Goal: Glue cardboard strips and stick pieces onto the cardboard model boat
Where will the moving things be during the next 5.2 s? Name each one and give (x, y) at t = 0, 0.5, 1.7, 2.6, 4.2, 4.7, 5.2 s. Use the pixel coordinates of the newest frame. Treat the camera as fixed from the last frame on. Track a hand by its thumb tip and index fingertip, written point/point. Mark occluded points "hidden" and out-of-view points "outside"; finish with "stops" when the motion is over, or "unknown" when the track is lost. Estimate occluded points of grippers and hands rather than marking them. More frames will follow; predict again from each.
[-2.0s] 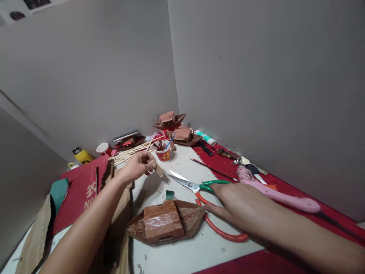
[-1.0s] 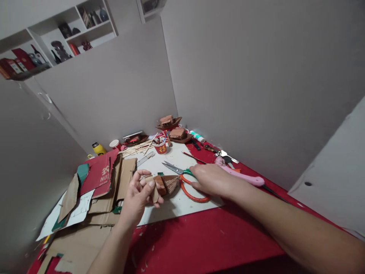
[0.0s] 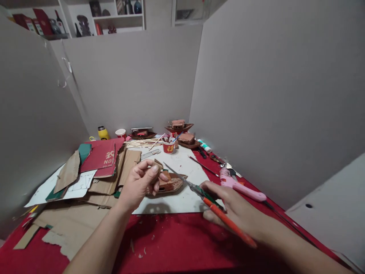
scissors with orange and green handles: (204, 196) (198, 194) (198, 215) (192, 205) (188, 195) (175, 257) (186, 194)
small corrugated cardboard strip: (157, 167) (164, 170) (154, 195) (121, 179) (148, 176) (120, 271) (116, 260)
left hand: (160, 166)/(158, 171) (170, 172)/(165, 177) (161, 204)/(162, 209) (112, 172)/(110, 172) (141, 175)/(134, 177) (111, 260)/(102, 261) (118, 235)/(122, 229)
right hand: (201, 210)/(211, 206) (192, 205)/(203, 200) (194, 234)/(218, 225) (187, 229)/(193, 223) (182, 213)/(189, 212) outside/(201, 272) unknown

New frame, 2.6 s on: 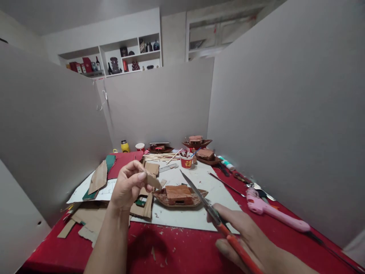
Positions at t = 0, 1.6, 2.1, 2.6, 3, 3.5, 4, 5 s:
scissors with orange and green handles: (214, 217) (210, 208) (198, 270) (209, 210) (213, 186) (206, 185) (212, 188) (212, 188)
small corrugated cardboard strip: (153, 180) (173, 180) (152, 255) (144, 256) (133, 268) outside outside (142, 265)
left hand: (147, 174)/(144, 174) (169, 178)/(161, 180) (147, 242)/(137, 246) (145, 233)/(147, 230) (165, 218)/(170, 217) outside (109, 270)/(113, 269) (136, 254)/(141, 249)
right hand: (210, 235)/(216, 233) (204, 222)/(212, 223) outside unknown

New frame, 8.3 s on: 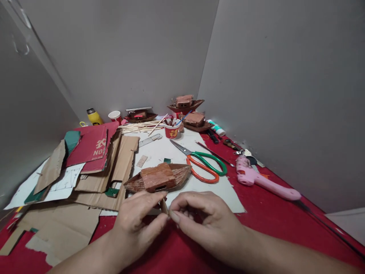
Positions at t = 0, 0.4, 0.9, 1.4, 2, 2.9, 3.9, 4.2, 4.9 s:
small corrugated cardboard strip: (163, 208) (167, 209) (170, 210) (168, 209) (171, 214) (168, 211) (166, 207) stops
left hand: (166, 212)/(170, 198) (168, 214)/(171, 199) (176, 224)/(177, 208) (170, 218)/(175, 202) (173, 223)/(178, 208) (167, 218)/(175, 201) (164, 212)/(174, 210) (160, 208)/(165, 226) (159, 207)/(164, 221)
right hand: (173, 212)/(175, 223) (173, 217)/(176, 220) (170, 219)/(176, 219) (172, 220)/(178, 223) (178, 228)/(181, 227) (175, 221)/(178, 227) (168, 213)/(172, 223) (169, 211)/(174, 217) (172, 211)/(177, 227)

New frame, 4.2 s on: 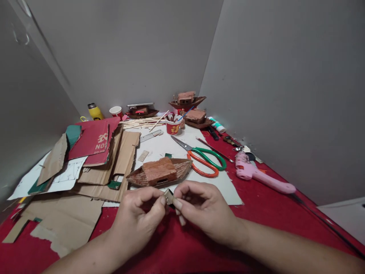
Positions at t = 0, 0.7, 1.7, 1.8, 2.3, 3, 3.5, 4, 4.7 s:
small corrugated cardboard strip: (168, 198) (168, 198) (143, 168) (142, 165) (165, 186) (172, 197) (170, 194) (166, 194) (164, 193)
thin green-backed paper layer: hidden hidden (184, 224) (175, 253) hidden hidden hidden hidden hidden
left hand: (163, 197)/(168, 214) (162, 197)/(166, 210) (147, 170)/(146, 181) (142, 166)/(142, 177) (163, 187)/(167, 196) (171, 205)/(185, 203) (165, 202)/(176, 192) (167, 199)/(173, 205) (161, 197)/(170, 194)
right hand: (172, 200)/(176, 206) (174, 200)/(179, 215) (188, 230)/(186, 245) (188, 265)/outside (177, 193)/(171, 190) (176, 197)/(171, 201) (172, 199)/(176, 203) (175, 198)/(180, 214) (170, 197)/(176, 209)

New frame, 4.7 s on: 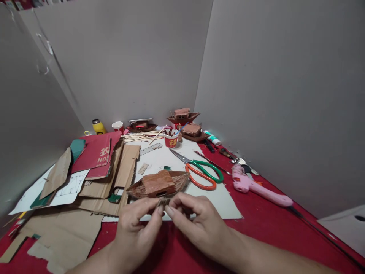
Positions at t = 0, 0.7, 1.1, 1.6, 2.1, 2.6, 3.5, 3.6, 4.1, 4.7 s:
small corrugated cardboard strip: (163, 205) (166, 210) (164, 208) (149, 184) (166, 193) (166, 194) (167, 195) (168, 195) (168, 196) (171, 199)
left hand: (160, 209)/(168, 205) (163, 212)/(170, 211) (161, 203)/(164, 211) (145, 183)/(148, 202) (160, 197)/(167, 213) (160, 201)/(172, 205) (162, 205)/(173, 200) (162, 209)/(175, 200) (163, 206)/(174, 201) (163, 212)/(175, 205)
right hand: (168, 209)/(174, 221) (174, 215)/(177, 230) (179, 219)/(178, 234) (161, 250)/(167, 261) (163, 195)/(169, 218) (164, 194)/(168, 212) (164, 195)/(170, 216) (164, 195)/(171, 217) (166, 202)/(172, 215) (166, 204)/(171, 216)

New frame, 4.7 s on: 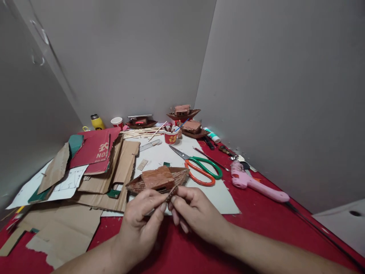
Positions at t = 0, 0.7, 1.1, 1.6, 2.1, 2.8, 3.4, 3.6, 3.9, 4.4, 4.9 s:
small corrugated cardboard strip: (171, 194) (169, 192) (165, 189) (170, 192) (167, 189) (169, 193) (162, 190) (165, 195) (161, 196) stops
left hand: (162, 207)/(175, 200) (165, 200)/(169, 204) (159, 195)/(162, 197) (163, 206)/(172, 201) (161, 197)/(165, 194) (162, 201)/(167, 202) (156, 190)/(157, 188) (159, 193)/(160, 186) (169, 202)/(164, 184) (164, 200)/(163, 193) (166, 200)/(164, 196)
right hand: (166, 199)/(171, 211) (166, 198)/(169, 197) (165, 194)/(171, 208) (167, 200)/(175, 211) (165, 195)/(172, 207) (175, 202)/(178, 213) (182, 199)/(179, 196) (168, 189)/(174, 198) (169, 187)/(173, 203) (177, 192)/(178, 205) (176, 212)/(167, 212)

